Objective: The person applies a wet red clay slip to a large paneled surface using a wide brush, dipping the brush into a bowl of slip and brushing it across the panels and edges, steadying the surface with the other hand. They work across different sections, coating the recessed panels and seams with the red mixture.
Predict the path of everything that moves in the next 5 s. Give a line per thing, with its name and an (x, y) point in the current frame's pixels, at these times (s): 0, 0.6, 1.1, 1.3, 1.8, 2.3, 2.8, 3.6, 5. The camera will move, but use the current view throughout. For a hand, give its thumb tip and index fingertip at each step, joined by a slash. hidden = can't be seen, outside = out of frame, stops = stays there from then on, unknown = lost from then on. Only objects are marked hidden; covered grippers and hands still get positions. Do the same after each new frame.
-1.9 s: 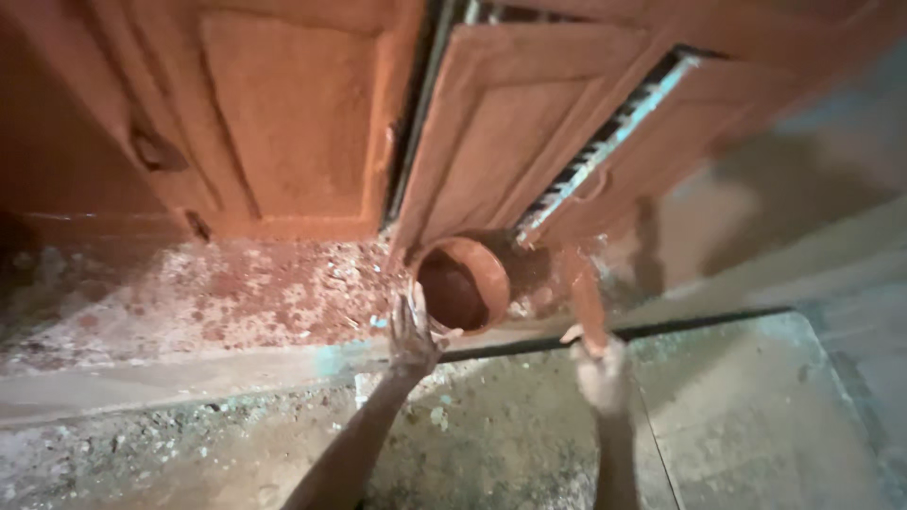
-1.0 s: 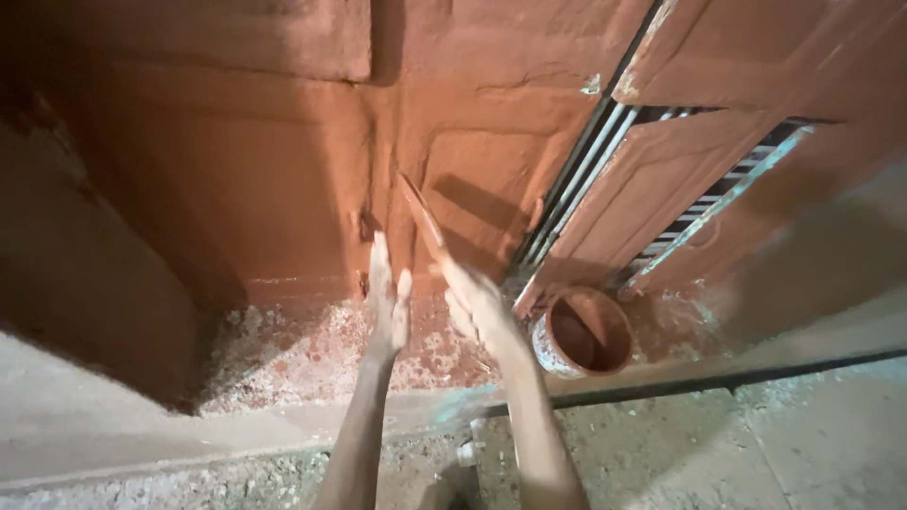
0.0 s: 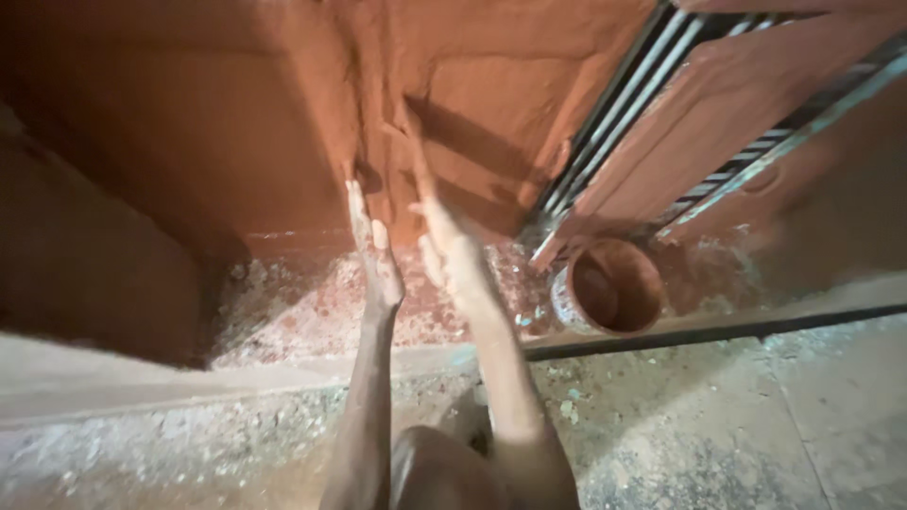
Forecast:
wide paint brush: (422, 167) (430, 132) (579, 119) (568, 104) (547, 72) (514, 199) (519, 92) (429, 103) (359, 204)
left hand: (380, 224)/(356, 181) (367, 205)/(335, 159) (380, 168)/(350, 110) (374, 156)/(337, 92) (367, 192)/(337, 134) (441, 206)/(418, 161) (431, 219)/(408, 180) (385, 220)/(361, 182) (329, 266)/(303, 234)
right hand: (440, 202)/(414, 213) (434, 150)/(408, 161) (588, 150)/(552, 160) (554, 117)/(520, 118) (566, 102)/(520, 110) (509, 227)/(518, 228) (509, 141)/(537, 120) (429, 166)/(452, 147) (357, 237)/(372, 218)

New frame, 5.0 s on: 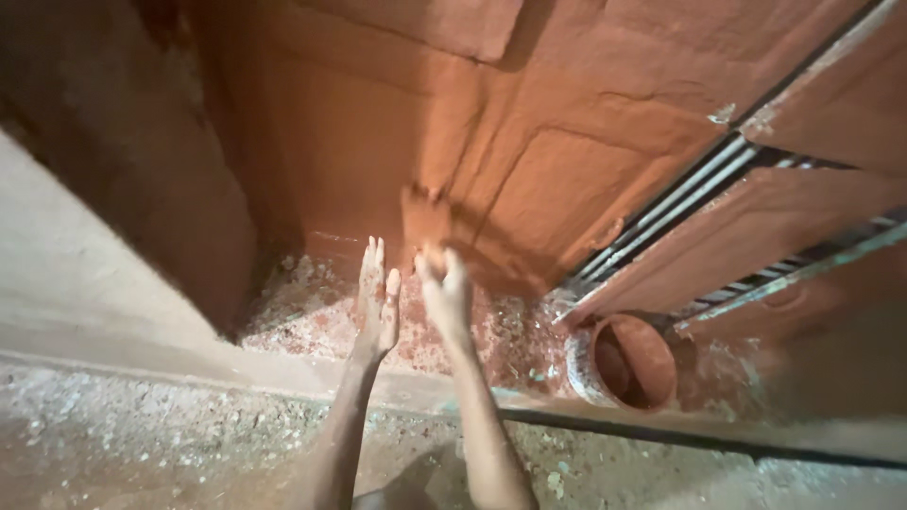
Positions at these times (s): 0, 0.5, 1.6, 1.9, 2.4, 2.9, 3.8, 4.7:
wide paint brush: (428, 231) (508, 234) (640, 111) (647, 104) (648, 117) (717, 121) (751, 160) (702, 136)
left hand: (394, 277)/(377, 244) (433, 267)/(409, 219) outside outside (520, 5)/outside outside outside (528, 2)/outside
right hand: (419, 259)/(434, 246) (503, 282)/(513, 257) (626, 170)/(659, 92) (653, 163)/(654, 120) (637, 186)/(652, 127) (705, 192)/(717, 150) (715, 215)/(727, 184) (659, 209)/(674, 169)

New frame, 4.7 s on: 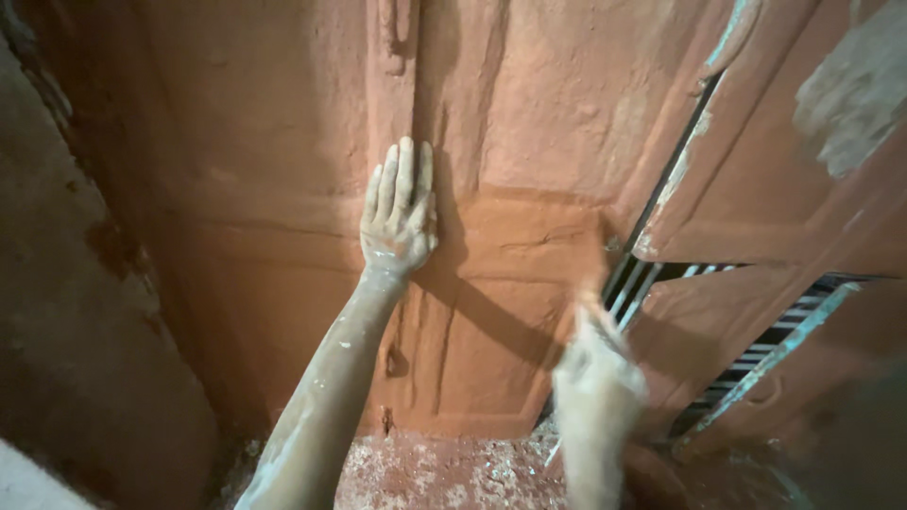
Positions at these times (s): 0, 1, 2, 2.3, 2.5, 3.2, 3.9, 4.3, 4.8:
wide paint brush: (591, 272) (453, 258) (502, 254) (601, 287) (504, 269) (599, 271) (504, 257) (555, 269) (542, 277)
right hand: (577, 341)/(579, 303) (464, 312)/(461, 295) (513, 306)/(518, 288) (571, 310)/(575, 295) (487, 303)/(483, 289) (561, 301)/(561, 284) (503, 308)/(500, 303) (532, 315)/(532, 304) (518, 326)/(518, 309)

